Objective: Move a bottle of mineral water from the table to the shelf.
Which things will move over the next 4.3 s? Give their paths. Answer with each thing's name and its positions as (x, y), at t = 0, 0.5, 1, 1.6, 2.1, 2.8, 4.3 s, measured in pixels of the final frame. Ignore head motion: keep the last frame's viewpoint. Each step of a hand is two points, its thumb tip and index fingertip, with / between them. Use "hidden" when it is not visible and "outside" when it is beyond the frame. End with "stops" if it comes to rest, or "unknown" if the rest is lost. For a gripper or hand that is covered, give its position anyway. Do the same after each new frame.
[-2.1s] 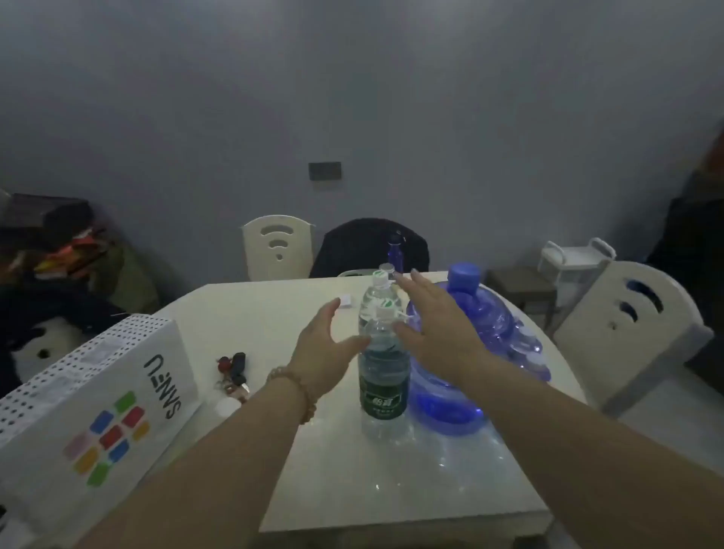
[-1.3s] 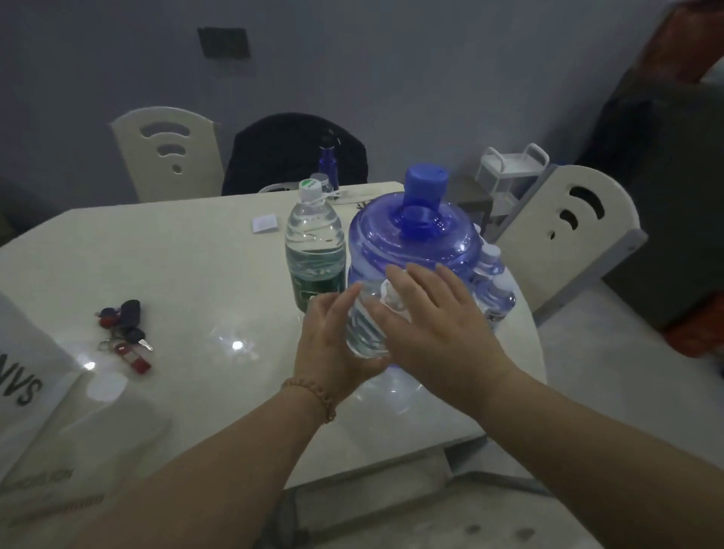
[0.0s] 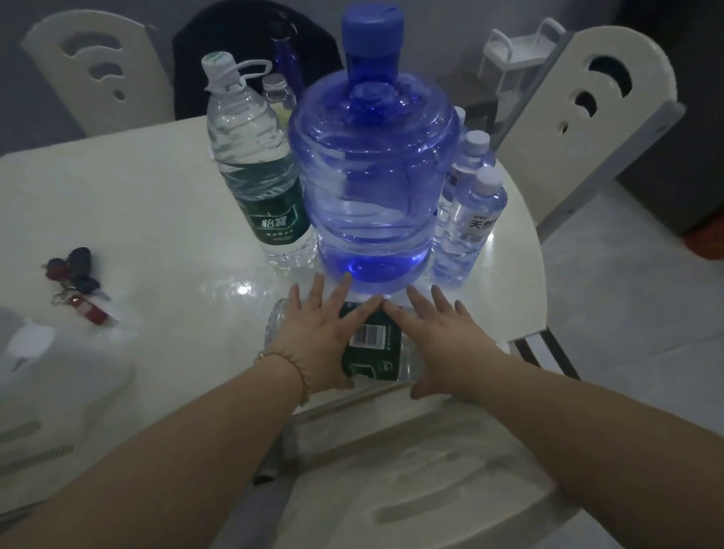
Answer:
large clear water bottle with green label: (371, 342) (434, 337) outside outside outside outside (545, 42)
left hand: (361, 380)/(377, 289) (413, 368)/(422, 294) outside outside outside outside (531, 34)/(557, 24)
right hand: (409, 395)/(381, 295) (469, 385)/(439, 289) outside outside outside outside (547, 39)/(564, 20)

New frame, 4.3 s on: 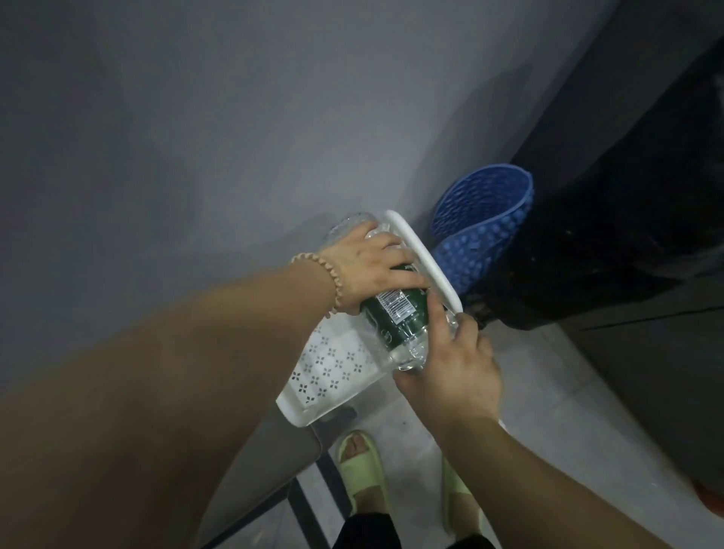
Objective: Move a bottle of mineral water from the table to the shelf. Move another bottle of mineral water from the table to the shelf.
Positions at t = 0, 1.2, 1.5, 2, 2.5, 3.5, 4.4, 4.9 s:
left hand: (352, 310)/(419, 279) (340, 323)/(374, 250) (364, 360)/(381, 262) unknown
right hand: (395, 374)/(437, 292) (393, 358)/(408, 288) (460, 367)/(468, 272) unknown

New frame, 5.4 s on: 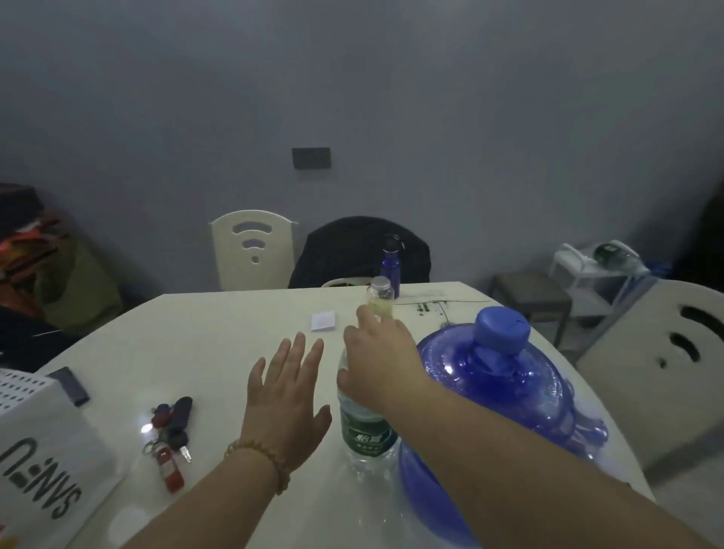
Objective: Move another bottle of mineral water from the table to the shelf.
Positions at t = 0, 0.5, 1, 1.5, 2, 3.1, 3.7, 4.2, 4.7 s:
large clear water bottle with green label: (366, 408) (391, 471) (393, 525) outside outside outside outside outside outside
left hand: (333, 393)/(316, 333) (426, 532)/(398, 414) outside/(469, 543) outside outside/(451, 542) outside/(420, 543) outside outside outside
right hand: (336, 360)/(349, 330) (401, 519)/(379, 478) outside outside outside outside outside outside outside

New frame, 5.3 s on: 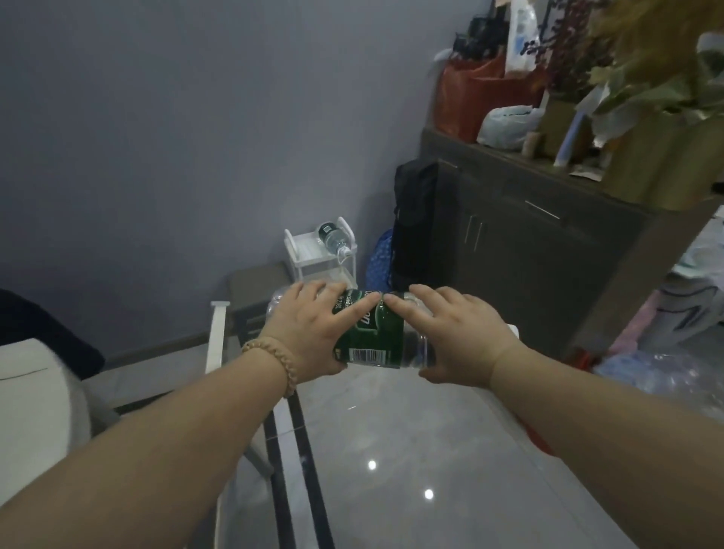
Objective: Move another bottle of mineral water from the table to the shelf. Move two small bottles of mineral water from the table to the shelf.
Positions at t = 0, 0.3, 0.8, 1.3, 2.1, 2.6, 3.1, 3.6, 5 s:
large clear water bottle with green label: (379, 329) (352, 276) (328, 233) (315, 226) (309, 239) (312, 246) (313, 243) stops
left hand: (349, 363)/(373, 291) (334, 299)/(348, 243) (313, 240)/(328, 205) (303, 224)/(321, 204) (294, 235)/(318, 225) (299, 239)/(320, 232) (301, 238)/(320, 226) (322, 225)/(322, 201) outside
right hand: (417, 377)/(388, 292) (381, 301)/(358, 240) (343, 246)/(334, 203) (321, 230)/(325, 202) (301, 237)/(316, 217) (299, 244)/(314, 228) (302, 241)/(314, 224) (323, 226)/(326, 207) outside

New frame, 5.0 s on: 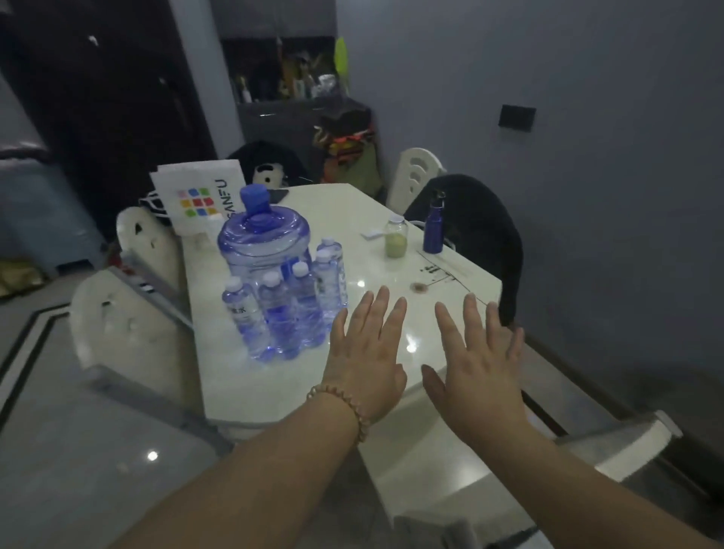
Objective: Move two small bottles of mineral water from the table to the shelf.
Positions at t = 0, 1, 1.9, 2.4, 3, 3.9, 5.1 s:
small bluish water bottle with white cap: (249, 319) (249, 319) (229, 326) (238, 345) (258, 361) (263, 363) outside
small bluish water bottle with white cap: (279, 315) (279, 315) (259, 336) (269, 365) (292, 376) (283, 409) hidden
left hand: (406, 356)/(401, 292) (233, 304)/(238, 264) (200, 316)/(214, 308) (196, 359)/(224, 338) (219, 392)/(244, 364) (195, 414)/(226, 359) outside
right hand: (420, 355)/(447, 296) (247, 307)/(255, 265) (227, 345)/(228, 324) (208, 408)/(230, 365) (235, 394)/(255, 368) (190, 440)/(223, 402) unknown

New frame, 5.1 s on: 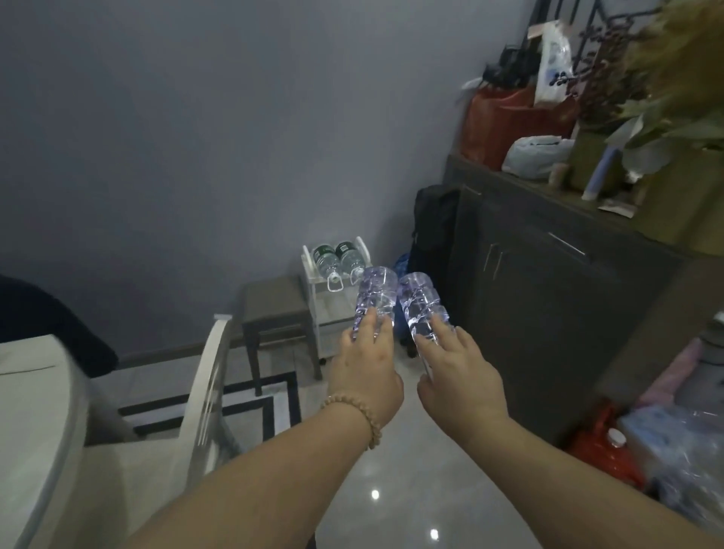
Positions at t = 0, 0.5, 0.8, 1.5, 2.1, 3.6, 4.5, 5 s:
small bluish water bottle with white cap: (374, 306) (374, 256) (364, 254) (345, 283) (348, 297) (347, 296) (352, 282) (352, 282)
small bluish water bottle with white cap: (423, 310) (402, 260) (384, 260) (362, 296) (360, 296) (358, 296) (362, 294) hidden
left hand: (395, 365)/(386, 309) (388, 299)/(380, 266) (374, 295)/(367, 271) (357, 320)/(351, 304) (357, 316)/(349, 302) (355, 307)/(351, 296) (353, 319)/(351, 307) (380, 249)/(380, 225)
right hand: (426, 371)/(415, 327) (405, 295)/(395, 272) (389, 291)/(378, 274) (363, 330)/(360, 317) (359, 321)/(359, 310) (360, 318)/(356, 303) (364, 323)/(360, 301) (390, 253)/(388, 229)

